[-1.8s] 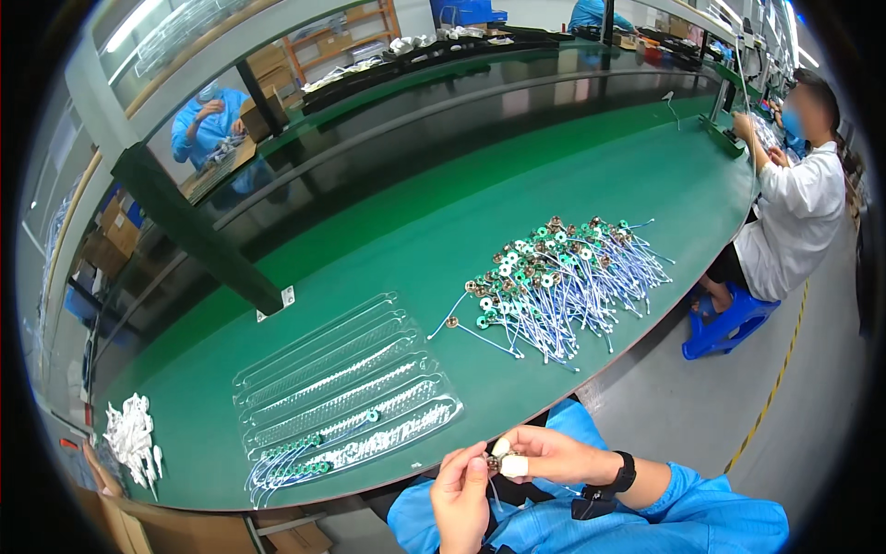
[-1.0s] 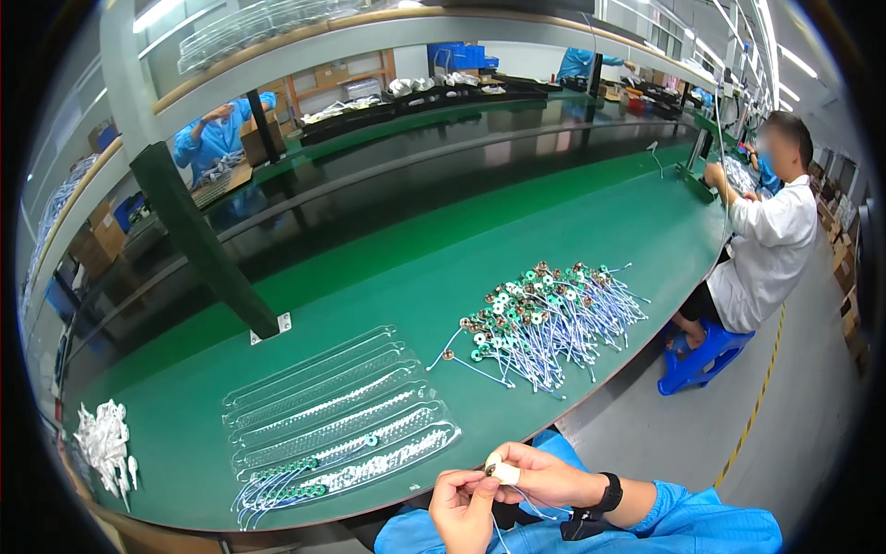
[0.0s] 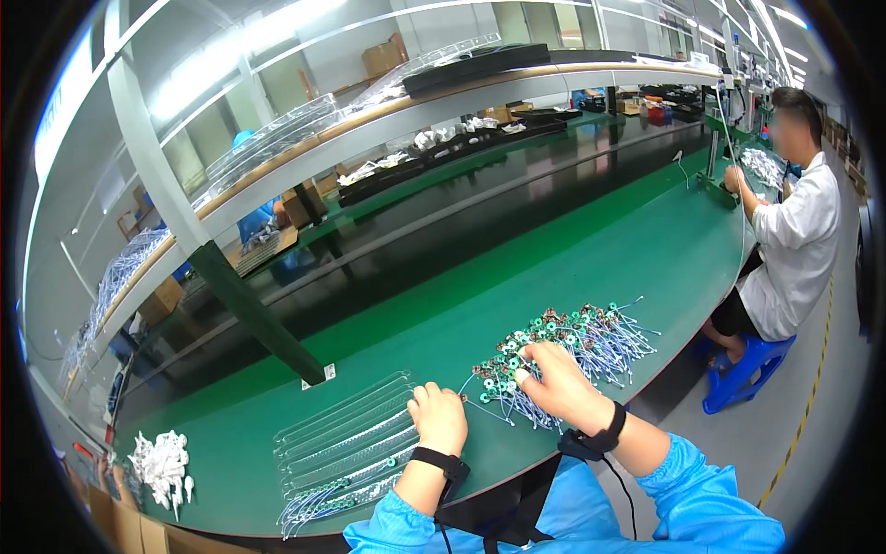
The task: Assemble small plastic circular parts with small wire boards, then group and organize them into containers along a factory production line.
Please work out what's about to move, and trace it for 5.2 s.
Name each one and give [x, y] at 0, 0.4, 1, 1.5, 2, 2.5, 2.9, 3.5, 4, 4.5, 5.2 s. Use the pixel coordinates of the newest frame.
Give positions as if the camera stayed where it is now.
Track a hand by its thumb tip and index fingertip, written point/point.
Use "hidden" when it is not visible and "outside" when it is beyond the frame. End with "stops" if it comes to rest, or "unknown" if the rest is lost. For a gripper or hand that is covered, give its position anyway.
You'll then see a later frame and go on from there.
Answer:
single round green circuit board with wire: [390, 461] [390, 461] [410, 459] [427, 456] hidden hidden hidden hidden hidden hidden hidden
strip of round green circuit boards with wires: [321, 490] [321, 490] [321, 490] [321, 490] [321, 490] [330, 490] [292, 521] [429, 499] [445, 499] [463, 504] [473, 506]
left hand: [449, 403]/[442, 402] [522, 425]/[500, 419] [374, 488]/[371, 479] [397, 481]/[399, 480] [371, 497]/[364, 490] [320, 493]/[318, 490] [271, 522]/[270, 519] [441, 505]/[397, 481] [459, 502]/[415, 483] [462, 502]/[425, 487] [468, 505]/[444, 496]
right hand: [523, 375]/[528, 354] [544, 414]/[545, 392] [477, 522]/[465, 497] [467, 503]/[453, 482] [513, 393]/[505, 364] [506, 441]/[498, 413] [447, 531]/[431, 515] [471, 526]/[463, 514] [479, 518]/[474, 515] stops

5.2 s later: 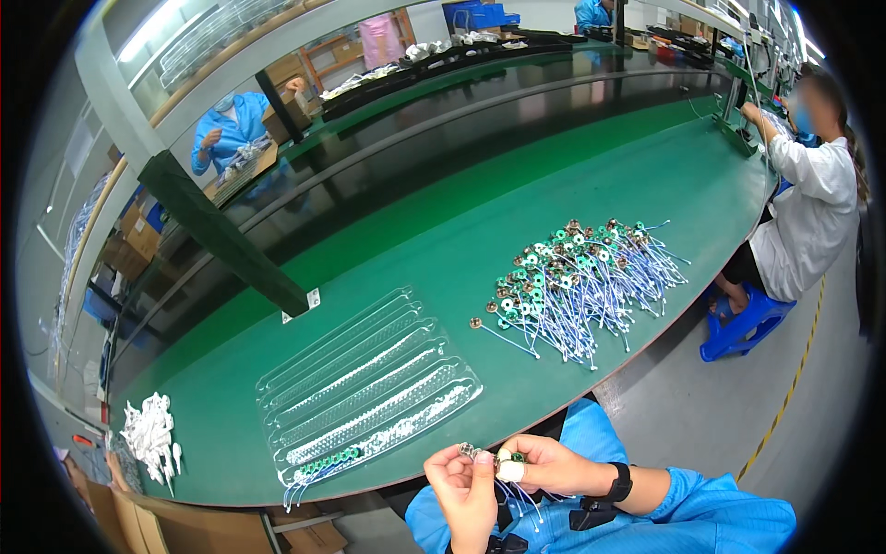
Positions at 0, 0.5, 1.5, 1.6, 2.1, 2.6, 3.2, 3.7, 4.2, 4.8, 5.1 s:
strip of round green circuit boards with wires: [493, 458] [501, 461] [547, 433] [553, 429] [624, 291] hidden hidden hidden hidden hidden hidden
strip of round green circuit boards with wires: [330, 461] [330, 461] [330, 461] [330, 461] [330, 461] [330, 461] [342, 460] [333, 456] [450, 464] [466, 456] [472, 457]
left hand: [488, 457]/[458, 447] [482, 459]/[467, 450] [523, 436]/[522, 432] [526, 432]/[530, 431] [541, 339]/[532, 343] [416, 421]/[434, 430] [320, 479]/[313, 475] [261, 465]/[265, 457] [390, 468]/[351, 440] [476, 465]/[425, 430] [485, 466]/[425, 435]
right hand: [505, 470]/[500, 468] [503, 471]/[497, 463] [543, 443]/[534, 440] [548, 437]/[542, 435] [605, 301]/[607, 297] [611, 293]/[619, 267] [501, 498]/[491, 469] [472, 507]/[451, 472] [493, 489]/[483, 476] [516, 485]/[504, 475] [512, 475]/[503, 470]

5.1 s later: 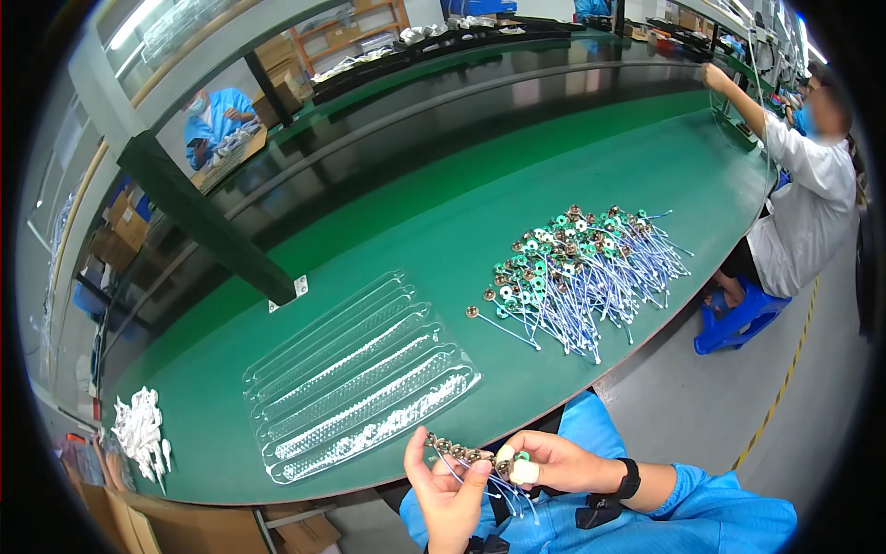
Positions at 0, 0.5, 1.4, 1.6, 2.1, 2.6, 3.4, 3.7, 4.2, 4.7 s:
strip of round green circuit boards with wires: [471, 454] [484, 455] [496, 461] [503, 456] [517, 454] [549, 445] [582, 233] hidden hidden hidden
clear grooved plastic tray: [357, 378] [357, 378] [357, 378] [357, 378] [357, 378] [357, 378] [357, 378] [357, 378] [353, 418] [329, 427]
left hand: [484, 464]/[420, 430] [492, 467]/[438, 434] [479, 464]/[464, 443] [488, 466]/[472, 446] [494, 465]/[491, 449] [519, 444]/[528, 432] [439, 375]/[449, 375] [311, 504]/[320, 503] [381, 532]/[381, 514] [397, 537]/[392, 528]
right hand: [512, 473]/[502, 467] [505, 472]/[500, 464] [513, 468]/[505, 464] [505, 469]/[500, 463] [509, 467]/[501, 458] [544, 461]/[532, 452] [584, 248]/[589, 217] [569, 302]/[575, 286] [457, 501]/[432, 476] [516, 489]/[489, 469]

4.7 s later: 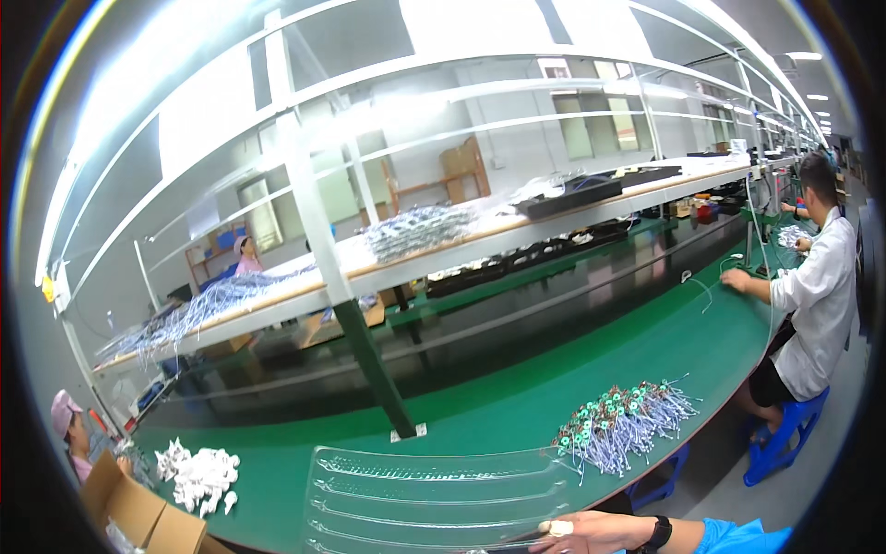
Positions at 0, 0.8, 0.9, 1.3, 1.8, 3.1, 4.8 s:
clear grooved plastic tray: [436, 501] [537, 155] [520, 177] [540, 185] stops
left hand: outside [399, 525]/[415, 538] [400, 524]/[413, 537] [400, 524]/[412, 539] outside unknown
right hand: [557, 528]/[540, 528] [599, 151]/[594, 159] [579, 146]/[579, 157] [600, 156]/[608, 154] [505, 480]/[499, 469] unknown

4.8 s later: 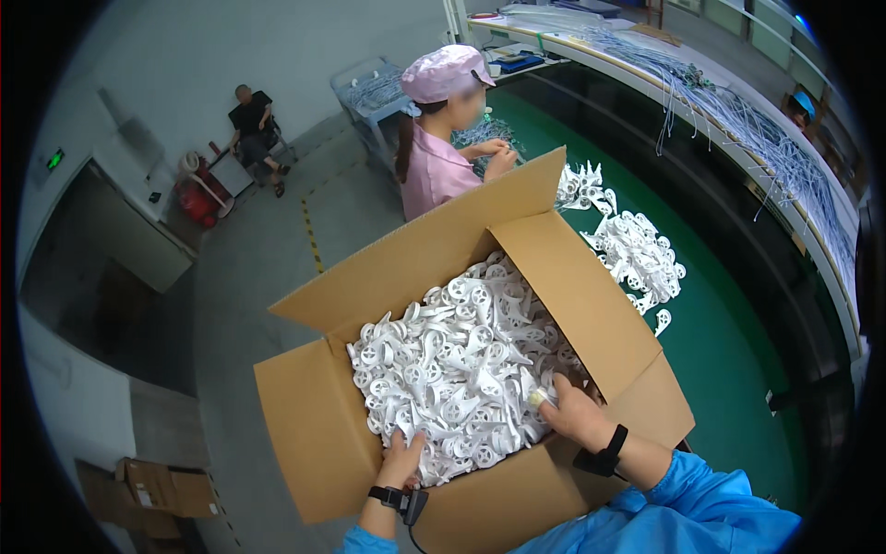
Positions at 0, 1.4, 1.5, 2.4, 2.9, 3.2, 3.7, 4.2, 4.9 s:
handful of white plastic wheel-shaped parts: hidden [483, 417] [480, 418] [481, 431] [475, 413] [466, 400] [746, 384] [759, 457] [757, 460]
left hand: [423, 435]/[397, 433] [464, 437]/[450, 426] [464, 432]/[451, 421] [472, 428]/[464, 419] [450, 386]/[454, 370] [446, 383]/[433, 369] [749, 376]/[741, 349] [762, 457]/[766, 447] [742, 416]/[738, 419]
right hand: [543, 401]/[556, 386] [503, 404]/[511, 386] [498, 405]/[500, 390] [497, 414]/[492, 402] [475, 378]/[469, 375] [473, 377]/[471, 355] [769, 383]/[763, 360] [761, 462]/[768, 452] [783, 426]/[783, 423]

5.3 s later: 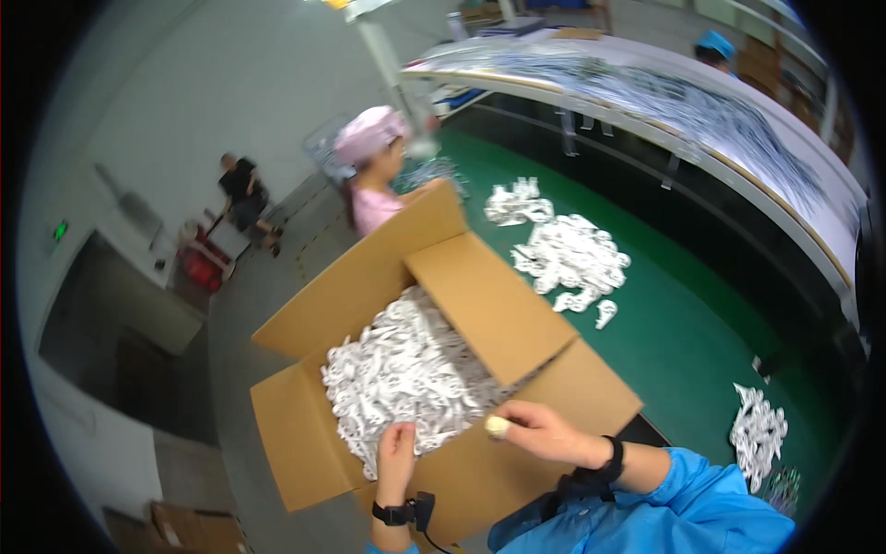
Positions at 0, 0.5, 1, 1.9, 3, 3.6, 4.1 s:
handful of white plastic wheel-shaped parts: hidden [397, 403] [412, 405] [413, 408] [552, 316] [712, 391] [724, 386]
left hand: [408, 427]/[415, 433] [373, 409]/[362, 409] [385, 400]/[381, 403] [390, 405]/[380, 401] [545, 323]/[529, 297] [721, 382]/[724, 365] [721, 370]/[724, 356]
right hand: [492, 430]/[490, 428] [411, 377]/[429, 363] [405, 387]/[431, 375] [399, 393]/[420, 387] [572, 307]/[564, 288] [725, 390]/[727, 382] [746, 402]/[753, 395]

